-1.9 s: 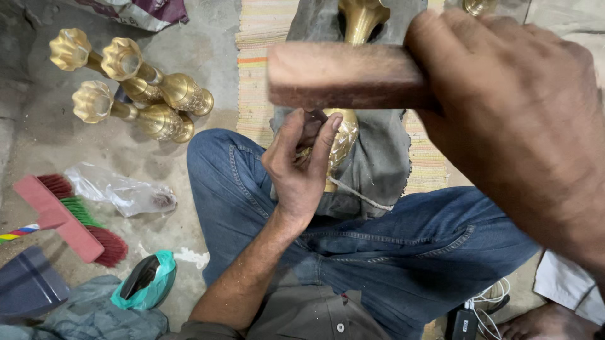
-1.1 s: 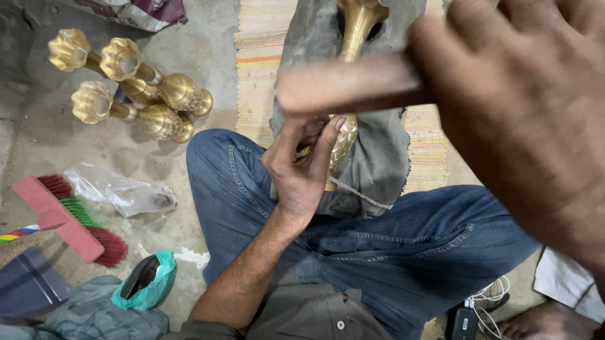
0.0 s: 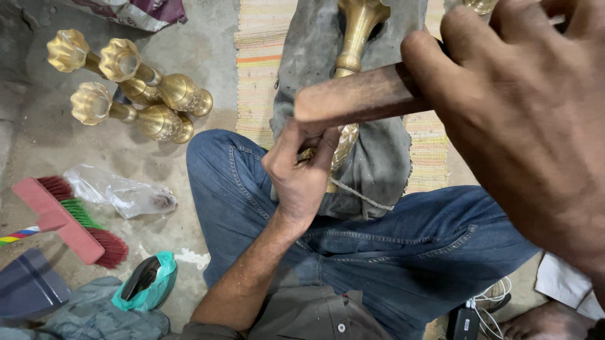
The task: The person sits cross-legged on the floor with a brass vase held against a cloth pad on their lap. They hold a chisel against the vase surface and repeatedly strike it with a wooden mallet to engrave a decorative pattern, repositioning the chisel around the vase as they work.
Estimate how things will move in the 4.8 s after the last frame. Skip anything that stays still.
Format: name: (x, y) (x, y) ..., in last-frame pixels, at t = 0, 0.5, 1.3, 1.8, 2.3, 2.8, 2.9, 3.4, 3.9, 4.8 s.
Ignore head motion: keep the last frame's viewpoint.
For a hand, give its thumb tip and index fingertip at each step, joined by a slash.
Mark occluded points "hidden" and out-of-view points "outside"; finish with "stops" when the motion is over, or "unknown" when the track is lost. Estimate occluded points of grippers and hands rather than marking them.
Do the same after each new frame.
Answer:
right hand: (441, 82)/(440, 51) (437, 73)/(443, 45) (453, 79)/(447, 56) (442, 79)/(442, 51) (432, 90)/(439, 66) (431, 85)/(437, 55) (440, 81)/(441, 58) (437, 88)/(441, 65) (440, 85)/(440, 61) (448, 84)/(442, 60)

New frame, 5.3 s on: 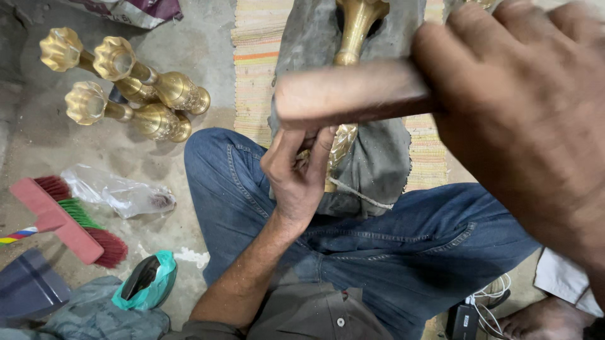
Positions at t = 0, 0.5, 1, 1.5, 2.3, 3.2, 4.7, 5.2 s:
wooden mallet stick: (420, 85) (422, 84) (419, 91) (421, 90) (427, 82) (431, 82) (425, 88) (435, 83)
dark metal chisel: (309, 138) (314, 129) (311, 141) (312, 143) (315, 128) (319, 130) (316, 141) (321, 129)
right hand: (444, 81)/(446, 64) (433, 97)/(440, 66) (443, 81)/(440, 55) (442, 82)/(441, 56) (432, 95)/(441, 62) (429, 93)/(442, 59) (444, 84)/(446, 56) (435, 90)/(449, 67)

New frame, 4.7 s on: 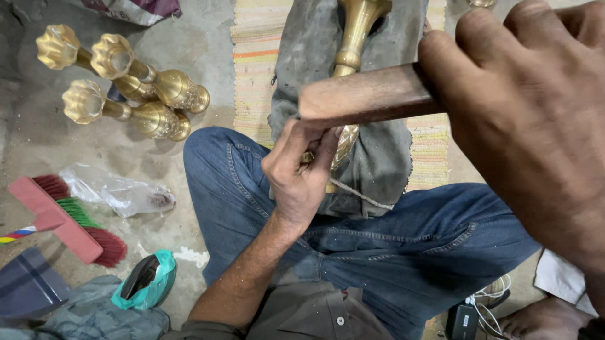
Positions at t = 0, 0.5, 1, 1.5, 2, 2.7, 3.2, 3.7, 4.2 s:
wooden mallet stick: (427, 87) (437, 82) (441, 80) (432, 94) (438, 85) (446, 77) (442, 88) (439, 89) (434, 93)
dark metal chisel: (316, 140) (322, 128) (321, 124) (318, 144) (319, 139) (324, 125) (326, 130) (321, 139) (316, 146)
right hand: (446, 83)/(448, 55) (437, 89)/(452, 66) (438, 90)/(452, 65) (452, 86)/(454, 65) (453, 78)/(459, 62) (456, 79)/(450, 60) (447, 89)/(452, 68) (449, 82)/(457, 62) (443, 99)/(453, 75)

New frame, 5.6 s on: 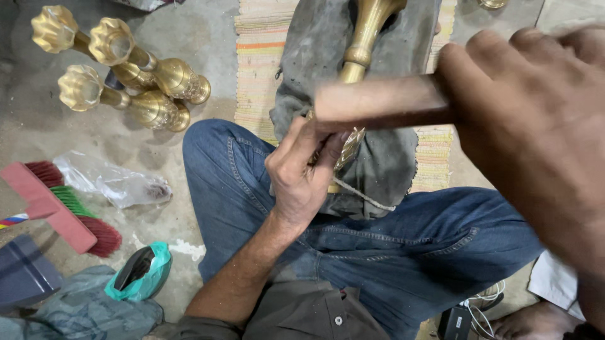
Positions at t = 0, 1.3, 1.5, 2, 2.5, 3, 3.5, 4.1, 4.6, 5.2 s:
wooden mallet stick: (444, 98) (473, 35) (451, 48) (475, 48) (472, 57) (455, 74) (453, 70) (446, 75) (443, 79) (440, 80)
dark metal chisel: (323, 140) (337, 87) (355, 79) (354, 82) (358, 85) (355, 99) (355, 100) (349, 105) stops
left hand: (342, 135)/(332, 118) (351, 110)/(343, 80) (362, 102)/(353, 71) (355, 110)/(350, 76) (357, 117)/(358, 79) (356, 120)/(353, 96) (355, 125)/(352, 96) (351, 129)/(349, 97) (351, 135)/(351, 105) (345, 131)/(348, 101)
right hand: (459, 92)/(466, 73) (460, 55)/(483, 30) (439, 60)/(447, 24) (455, 60)/(485, 40) (446, 70)/(475, 60) (450, 80)/(468, 68) (436, 82)/(454, 53) (437, 87)/(455, 70) (435, 89)/(449, 70) (433, 93)/(446, 77)

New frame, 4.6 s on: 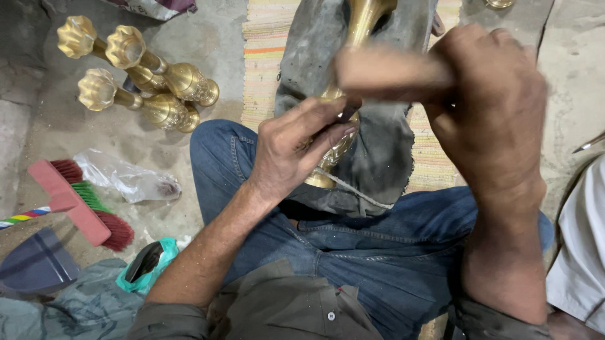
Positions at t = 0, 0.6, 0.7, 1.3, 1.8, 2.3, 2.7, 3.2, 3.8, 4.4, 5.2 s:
wooden mallet stick: (441, 77) (438, 78) (437, 88) (437, 88) (442, 78) (437, 56) (469, 23) (446, 56) (439, 60) (390, 137) (390, 148)
dark metal chisel: (348, 110) (346, 108) (341, 118) (344, 119) (346, 111) (342, 73) (364, 73) (362, 69) (364, 70) (298, 103) (301, 90)
left hand: (350, 134)/(349, 104) (345, 130)/(346, 100) (345, 135)/(344, 109) (350, 136)/(349, 110) (342, 137)/(344, 105) (347, 103)/(340, 71) (362, 101)/(356, 70) (364, 99)/(358, 71) (365, 98)/(357, 72) (304, 107)/(306, 91) (310, 94)/(317, 88)
right hand: (434, 87)/(446, 68) (432, 92)/(443, 75) (427, 86)/(442, 76) (430, 88)/(441, 75) (424, 85)/(439, 69) (423, 66)/(434, 43) (455, 46)/(460, 28) (439, 64)/(455, 44) (432, 72)/(445, 49) (358, 138)/(377, 109) (354, 144)/(379, 121)

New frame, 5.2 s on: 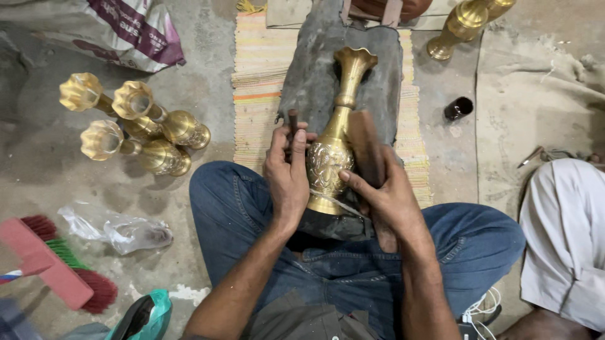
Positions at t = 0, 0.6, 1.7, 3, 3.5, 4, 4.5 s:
wooden mallet stick: (374, 176) (381, 177) (455, 61) (435, 106) (430, 154) (469, 159) (478, 156)
dark metal chisel: (291, 130) (317, 111) (354, 110) (355, 112) (371, 134) (377, 150) (378, 151)
left hand: (301, 134)/(305, 128) (327, 125)/(324, 107) (356, 135)/(353, 111) (354, 136)/(360, 108) (360, 157)/(369, 141) (364, 172)/(378, 148) (366, 172)/(378, 148)
right hand: (343, 175)/(361, 153) (354, 174)/(363, 154) (420, 95)/(438, 75) (426, 122)/(444, 104) (417, 157)/(433, 138) (434, 160)/(459, 157) (437, 168)/(465, 161)

